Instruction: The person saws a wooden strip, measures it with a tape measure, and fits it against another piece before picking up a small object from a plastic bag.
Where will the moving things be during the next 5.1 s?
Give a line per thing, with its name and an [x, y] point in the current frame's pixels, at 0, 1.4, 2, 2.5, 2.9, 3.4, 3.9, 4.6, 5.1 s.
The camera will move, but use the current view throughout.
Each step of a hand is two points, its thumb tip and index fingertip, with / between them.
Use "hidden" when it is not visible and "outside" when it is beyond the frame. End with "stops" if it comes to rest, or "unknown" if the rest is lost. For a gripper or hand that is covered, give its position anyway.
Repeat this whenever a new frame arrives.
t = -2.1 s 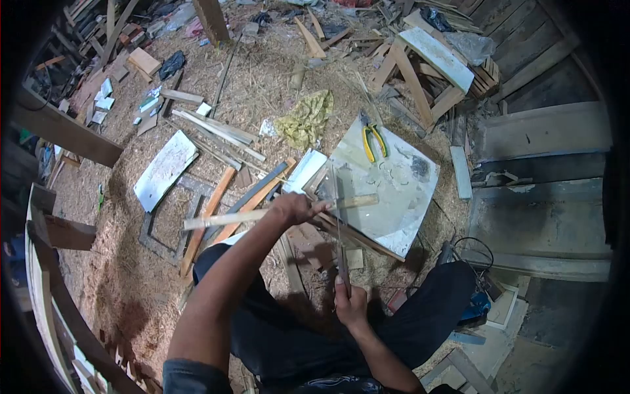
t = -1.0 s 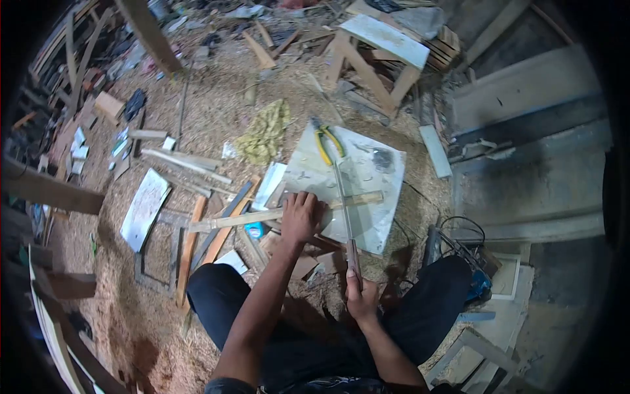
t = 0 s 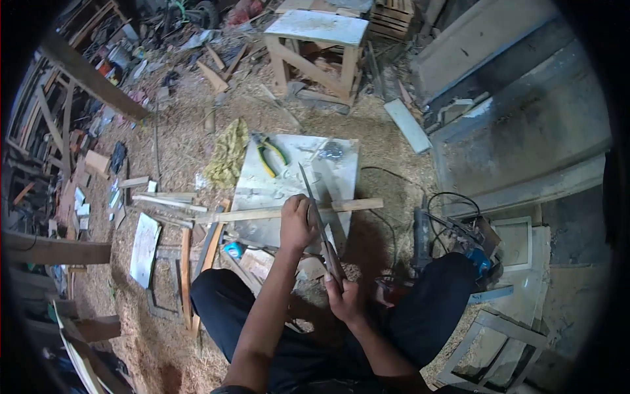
long pale wooden strip: [285, 211] [264, 215] [266, 215] [265, 216] [266, 229] [264, 244] stops
hand saw: [322, 231] [324, 244] [322, 226] [334, 250] [320, 245] [316, 247] [323, 252] [325, 255] [321, 239]
left hand: [313, 215]/[311, 201] [301, 218]/[301, 203] [299, 220]/[301, 204] [301, 220]/[301, 205] [303, 245]/[304, 229] [300, 251]/[302, 235] [309, 244]/[306, 233] stops
right hand: [328, 276]/[332, 289] [327, 286]/[325, 300] [326, 268]/[324, 277] [342, 296]/[344, 318] [324, 288]/[328, 308] [319, 291]/[318, 309] [324, 293]/[327, 314] [326, 298]/[324, 318] [327, 287]/[324, 307]

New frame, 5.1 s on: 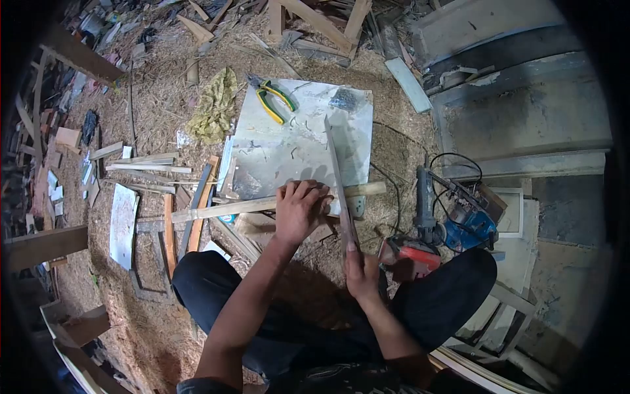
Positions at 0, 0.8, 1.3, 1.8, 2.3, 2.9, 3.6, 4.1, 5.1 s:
long pale wooden strip: [272, 203] [272, 200] [270, 201] [278, 202] [278, 201] [278, 200] [277, 200] [278, 200] [283, 211]
hand saw: [341, 195] [342, 198] [343, 194] [349, 205] [354, 232] [349, 208] [348, 205] [356, 229] [353, 217]
right hand: [351, 250]/[346, 273] [349, 257]/[350, 272] [344, 250]/[351, 255] [354, 257]/[358, 258] [358, 281]/[362, 278] [355, 262]/[358, 264] [356, 255]/[359, 252] [359, 280]/[364, 282] [365, 278]/[357, 288]

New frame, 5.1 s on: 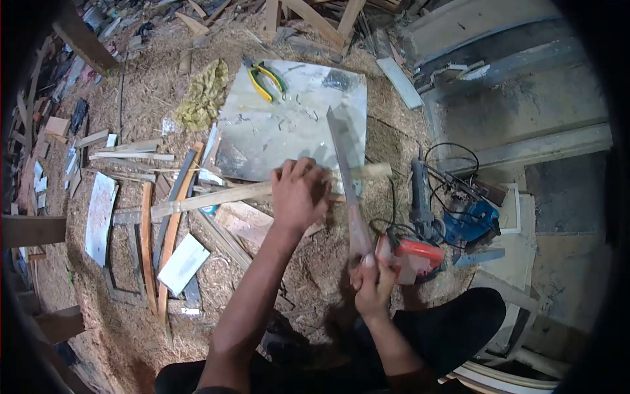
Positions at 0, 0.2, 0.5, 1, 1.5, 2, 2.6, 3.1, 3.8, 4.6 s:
long pale wooden strip: [270, 188] [270, 187] [270, 187] [270, 188] [267, 198] [258, 205] [241, 208] [222, 200] [220, 197] [220, 203]
hand saw: [350, 194] [356, 220] [354, 224] [356, 212] [356, 205] [348, 207] [300, 196] [299, 208] [303, 216] [291, 199]
left hand: [326, 188]/[324, 174] [327, 185]/[324, 172] [326, 186]/[326, 172] [326, 180]/[324, 167] [312, 171]/[310, 161] [310, 182]/[293, 193] [276, 197]/[265, 200] [255, 186]/[230, 194] [251, 182]/[219, 207] [252, 190]/[221, 219]
right hand: [368, 264]/[358, 279] [373, 286]/[363, 300] [365, 290]/[357, 299] [372, 281]/[362, 294] [373, 274]/[358, 292] [363, 275]/[354, 294] [330, 257]/[325, 275] [330, 264]/[328, 283] [329, 270]/[331, 285] [325, 258]/[332, 281]

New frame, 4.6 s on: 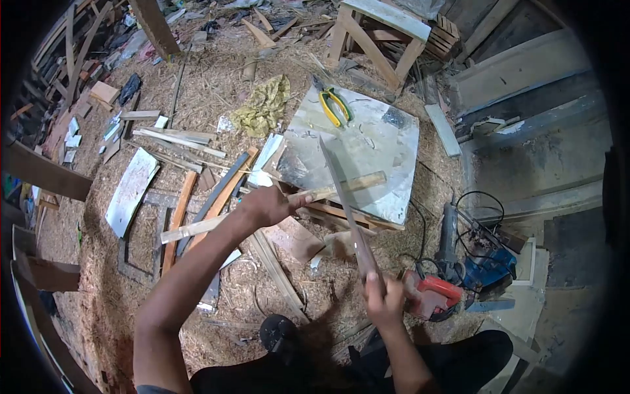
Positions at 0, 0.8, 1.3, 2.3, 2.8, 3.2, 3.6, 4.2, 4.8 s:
long pale wooden strip: [276, 205] [272, 197] [274, 200] [272, 182] [278, 179] stops
hand saw: [348, 214] [354, 225] [340, 184] [346, 178] [352, 217] [353, 216] [345, 167] [356, 205] [347, 175]
left hand: [311, 199]/[272, 221] [310, 188]/[271, 210] [310, 191]/[272, 212] [323, 180]/[318, 166] [329, 181]/[331, 168] stops
right hand: [370, 271]/[369, 295] [376, 275]/[373, 296] [363, 236]/[362, 257] [358, 233]/[348, 249] [361, 271]/[358, 283] [368, 271]/[359, 291] [358, 212]/[351, 237] [373, 260]/[366, 280] [366, 232]/[361, 252]

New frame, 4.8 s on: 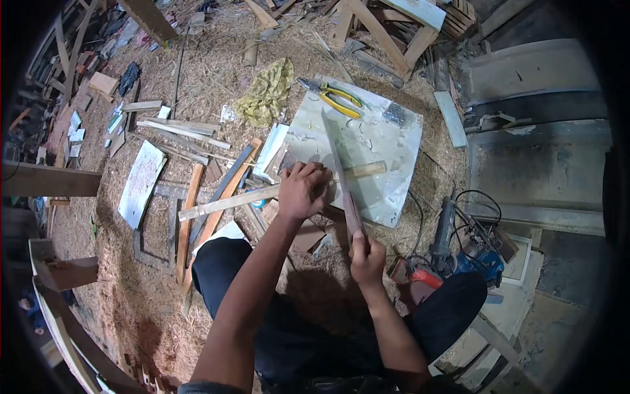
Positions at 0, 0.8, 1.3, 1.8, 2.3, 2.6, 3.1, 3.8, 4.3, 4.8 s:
hand saw: [344, 185] [350, 203] [352, 213] [347, 192] [361, 229] [349, 195] [346, 181] [358, 203] [359, 216] [351, 189]
left hand: [329, 187]/[329, 175] [327, 188]/[328, 174] [327, 190]/[329, 175] [326, 187]/[327, 173] [326, 187]/[328, 173] [330, 195]/[332, 182] [317, 153]/[306, 139] [314, 158]/[309, 133] [335, 193]/[332, 176] [337, 192]/[337, 179]
right hand: [357, 242]/[353, 256] [364, 253]/[359, 271] [364, 269]/[360, 282] [361, 240]/[360, 257] [377, 284]/[369, 301] [360, 246]/[355, 267] [358, 234]/[356, 253] [367, 263]/[364, 280] [379, 274]/[368, 288] [363, 243]/[361, 264]

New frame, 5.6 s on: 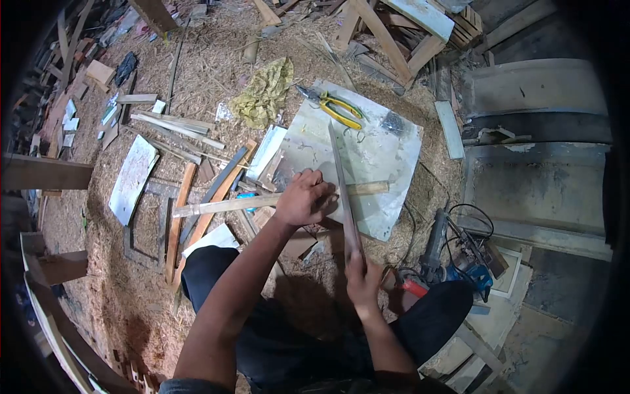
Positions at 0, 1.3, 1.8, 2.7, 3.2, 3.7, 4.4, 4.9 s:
hand saw: [345, 199] [347, 209] [354, 239] [350, 207] [356, 215] [356, 225] [357, 229] [356, 243]
right hand: [353, 255]/[347, 270] [358, 264]/[354, 281] [363, 295]/[356, 306] [357, 263]/[353, 281] [369, 272]/[361, 290] [364, 285]/[358, 299] [367, 287]/[360, 298] [363, 302]/[354, 314]

